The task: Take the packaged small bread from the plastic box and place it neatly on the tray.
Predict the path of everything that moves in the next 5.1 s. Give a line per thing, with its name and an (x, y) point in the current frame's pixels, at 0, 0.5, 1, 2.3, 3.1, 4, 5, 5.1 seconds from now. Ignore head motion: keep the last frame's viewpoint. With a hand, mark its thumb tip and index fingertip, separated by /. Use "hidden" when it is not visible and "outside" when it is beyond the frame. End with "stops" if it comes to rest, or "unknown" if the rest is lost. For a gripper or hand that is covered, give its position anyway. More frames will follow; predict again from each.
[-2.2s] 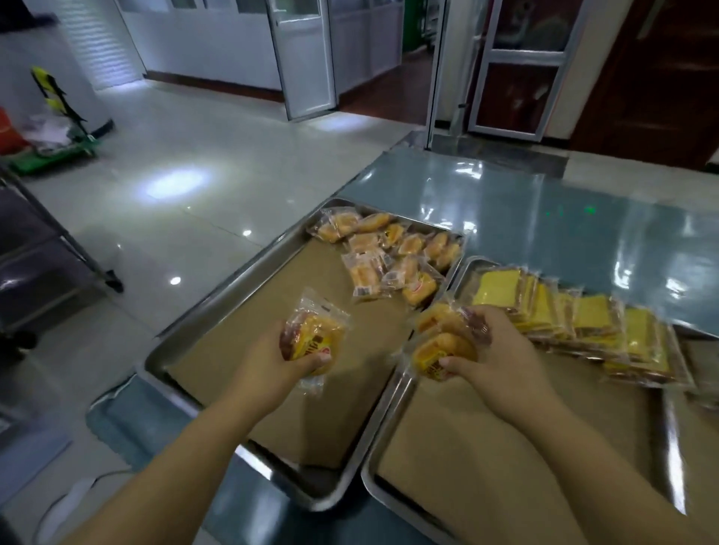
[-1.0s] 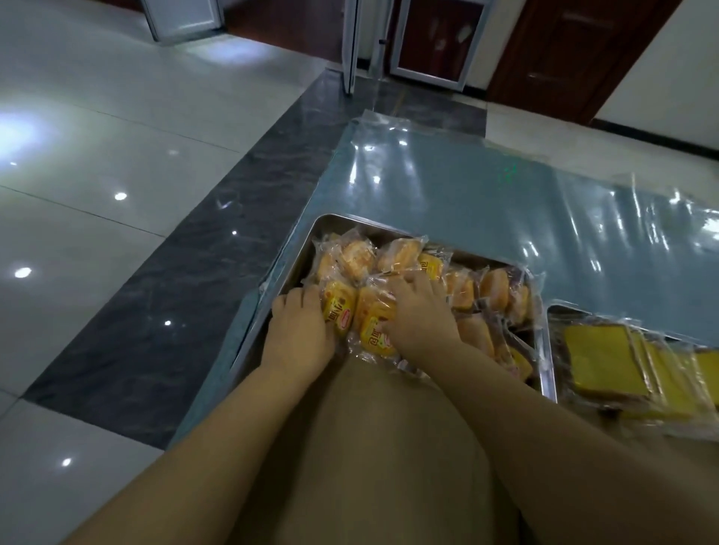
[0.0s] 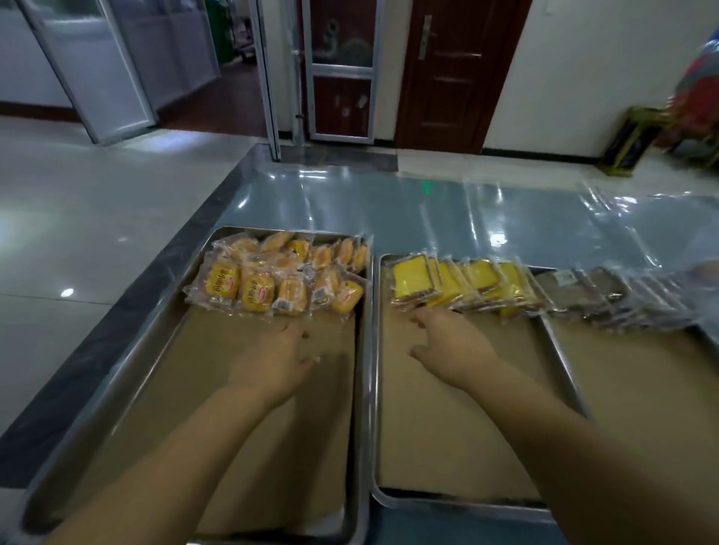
left hand: (320, 353)/(309, 329) (596, 404)/(574, 370) outside outside outside outside outside outside
right hand: (404, 346)/(406, 312) (703, 405)/(694, 367) outside outside outside outside outside outside

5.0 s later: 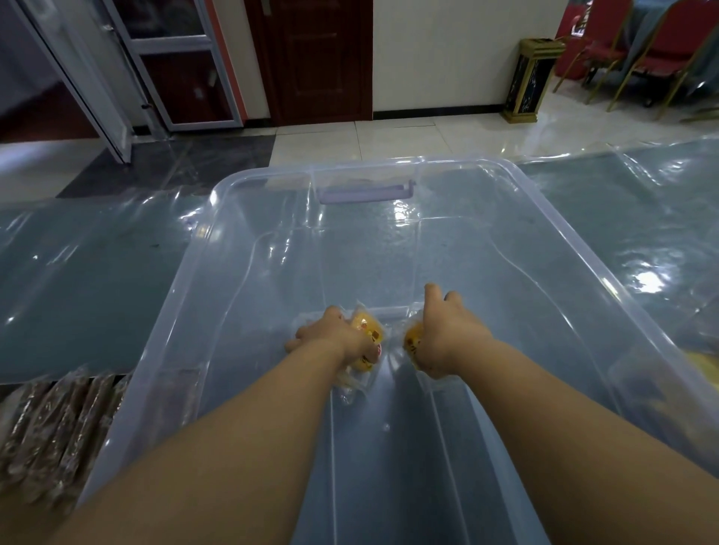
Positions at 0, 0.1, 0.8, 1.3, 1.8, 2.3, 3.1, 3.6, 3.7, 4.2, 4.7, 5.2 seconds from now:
yellow wrapped small bread: (417, 340) (416, 339) (410, 288) hidden hidden hidden outside outside outside outside outside outside
yellow wrapped small bread: (365, 335) (371, 338) (335, 260) hidden hidden hidden outside outside outside outside outside outside
yellow wrapped small bread: hidden hidden (255, 208) hidden hidden hidden outside outside outside outside outside outside
left hand: (382, 353)/(344, 319) (384, 360)/(350, 323) (327, 311)/(301, 223) unknown
right hand: (421, 351)/(425, 297) (420, 353)/(426, 302) (416, 322)/(427, 235) unknown

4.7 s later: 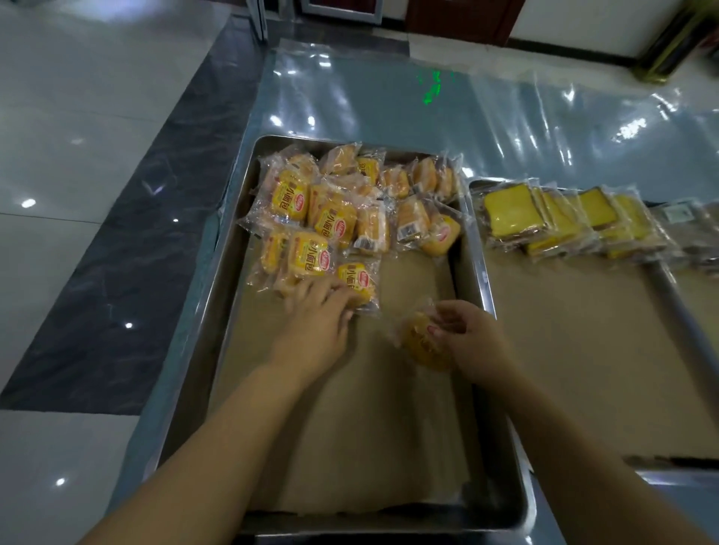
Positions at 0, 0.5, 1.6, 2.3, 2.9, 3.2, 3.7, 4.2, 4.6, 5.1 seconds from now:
yellow wrapped small bread: (427, 340) (433, 383) (442, 460) (452, 466) stops
yellow wrapped small bread: (355, 282) (372, 308) (363, 449) (376, 466) stops
yellow wrapped small bread: (311, 256) (311, 256) (311, 256) (311, 256) (329, 267) (338, 285) (364, 303) (377, 331) (393, 346) (395, 347)
yellow wrapped small bread: (288, 283) (288, 283) (288, 283) (288, 283) (288, 283) (288, 283) (288, 283) (288, 283) (311, 283) (302, 346)
left hand: (348, 308)/(356, 289) (380, 339)/(389, 306) (384, 481)/(377, 423) (371, 421)/(363, 390) (309, 268)/(307, 254) (321, 284)/(319, 280) (319, 283)/(322, 282) (339, 322)/(336, 327) (312, 306)/(315, 285) (297, 372)/(303, 352)
right hand: (427, 328)/(428, 306) (446, 370)/(438, 338) (439, 493)/(430, 429) (426, 426)/(420, 386) (364, 336)/(369, 312) (344, 314)/(355, 311) (389, 316)/(381, 293) (409, 333)/(412, 307) (426, 338)/(420, 320) (430, 357)/(431, 322)

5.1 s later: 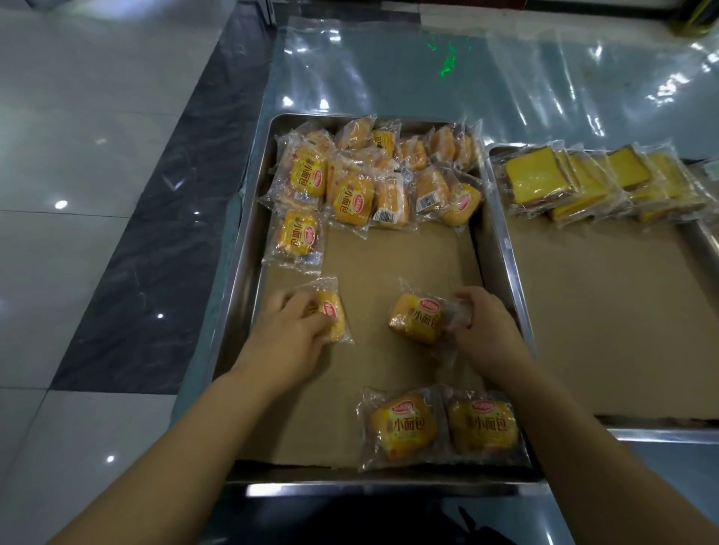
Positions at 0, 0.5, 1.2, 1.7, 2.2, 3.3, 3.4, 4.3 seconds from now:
yellow wrapped small bread: (353, 198) (353, 198) (353, 198) (353, 198) (353, 198) (362, 250) (363, 252) (383, 345)
yellow wrapped small bread: (418, 317) (374, 349) (270, 355) stops
yellow wrapped small bread: (327, 316) (298, 403) (281, 414) stops
yellow wrapped small bread: (298, 234) (298, 234) (298, 234) (299, 230) (341, 264) (422, 288) (432, 293) (450, 345)
left hand: (324, 339)/(329, 321) (302, 420)/(295, 386) (287, 386)/(296, 356) (288, 253)/(287, 229) (323, 268)/(332, 253) (364, 254)/(340, 279) (368, 259)/(343, 277) (399, 365)/(395, 325)
right hand: (453, 323)/(454, 289) (407, 349)/(400, 317) (309, 359)/(309, 316) (337, 285)/(344, 267) (339, 250)/(361, 231) (406, 287)/(419, 263) (419, 291)/(433, 270) (430, 359)/(445, 320)

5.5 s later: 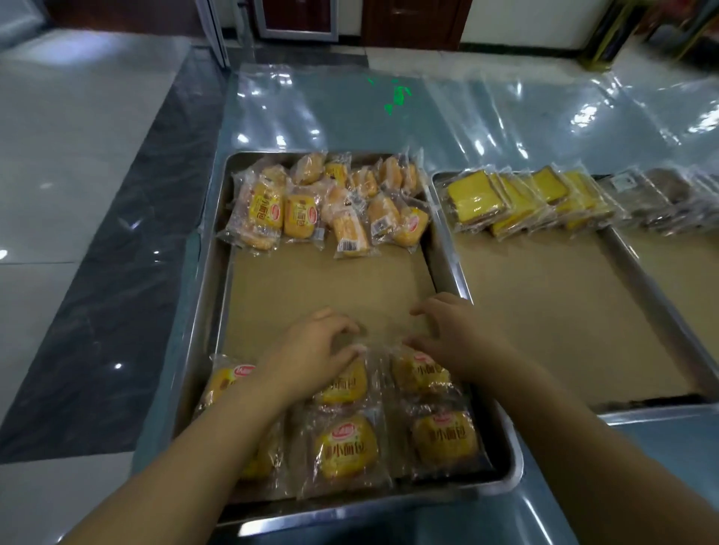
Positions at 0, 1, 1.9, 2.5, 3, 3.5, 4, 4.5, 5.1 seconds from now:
yellow wrapped small bread: (300, 215) (300, 215) (300, 215) (300, 215) (300, 215) (300, 215) (299, 219) (310, 238) (277, 307)
yellow wrapped small bread: (349, 229) (353, 260) (340, 300) (337, 295) (347, 302) (353, 321) (343, 323) stops
yellow wrapped small bread: (410, 225) (419, 230) (414, 289) (399, 300) (407, 305) (408, 317) (415, 319) stops
yellow wrapped small bread: (383, 217) (383, 217) (383, 217) (383, 217) (383, 217) (383, 217) (380, 229) (376, 228) (363, 266)
left hand: (367, 347)/(362, 330) (358, 264)/(343, 237) (338, 301)/(339, 281) (345, 293)/(329, 268) (344, 318)/(355, 282) (369, 332)/(371, 292) (313, 214)/(315, 180) (321, 218)/(310, 200) (275, 282)/(235, 260)
right hand: (401, 336)/(407, 307) (410, 232)/(428, 212) (408, 281)/(391, 249) (400, 309)/(388, 278) (397, 309)/(398, 287) (390, 319)/(393, 291) (397, 254)/(389, 223) (390, 235)/(385, 226) (368, 245)/(370, 242)

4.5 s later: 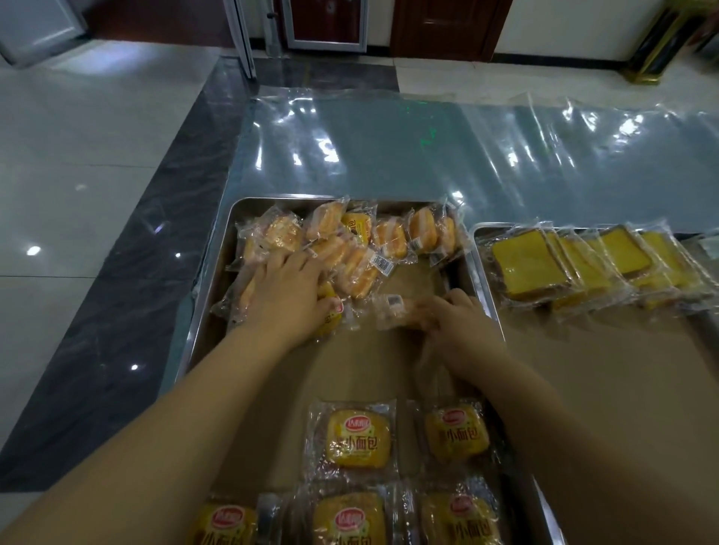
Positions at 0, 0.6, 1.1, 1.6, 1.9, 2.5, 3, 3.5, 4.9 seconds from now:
yellow wrapped small bread: (274, 302) (274, 302) (274, 302) (274, 302) (274, 302) (279, 311) (312, 321) (335, 342) (341, 367)
yellow wrapped small bread: (324, 308) (279, 403) (272, 418) (268, 436) (268, 444) (257, 456) stops
yellow wrapped small bread: (407, 311) (389, 348) (393, 333) (398, 343) (422, 354) (433, 357) (443, 359) stops
yellow wrapped small bread: (246, 297) (246, 297) (246, 297) (246, 297) (246, 297) (246, 297) (246, 297) (263, 294) (274, 375)
left hand: (337, 294)/(326, 268) (275, 387)/(227, 352) (278, 412)/(272, 382) (278, 443)/(264, 407) (281, 455)/(265, 411) (273, 315)/(252, 287) (289, 328)/(294, 319) (256, 307)/(241, 271) (289, 374)/(290, 354)
right hand: (422, 316)/(416, 300) (395, 331)/(397, 320) (383, 356)/(397, 325) (384, 365)/(408, 329) (403, 371)/(446, 346) (376, 345)/(386, 321) (324, 335)/(334, 301) (358, 353)/(343, 320) (366, 370)/(356, 341)

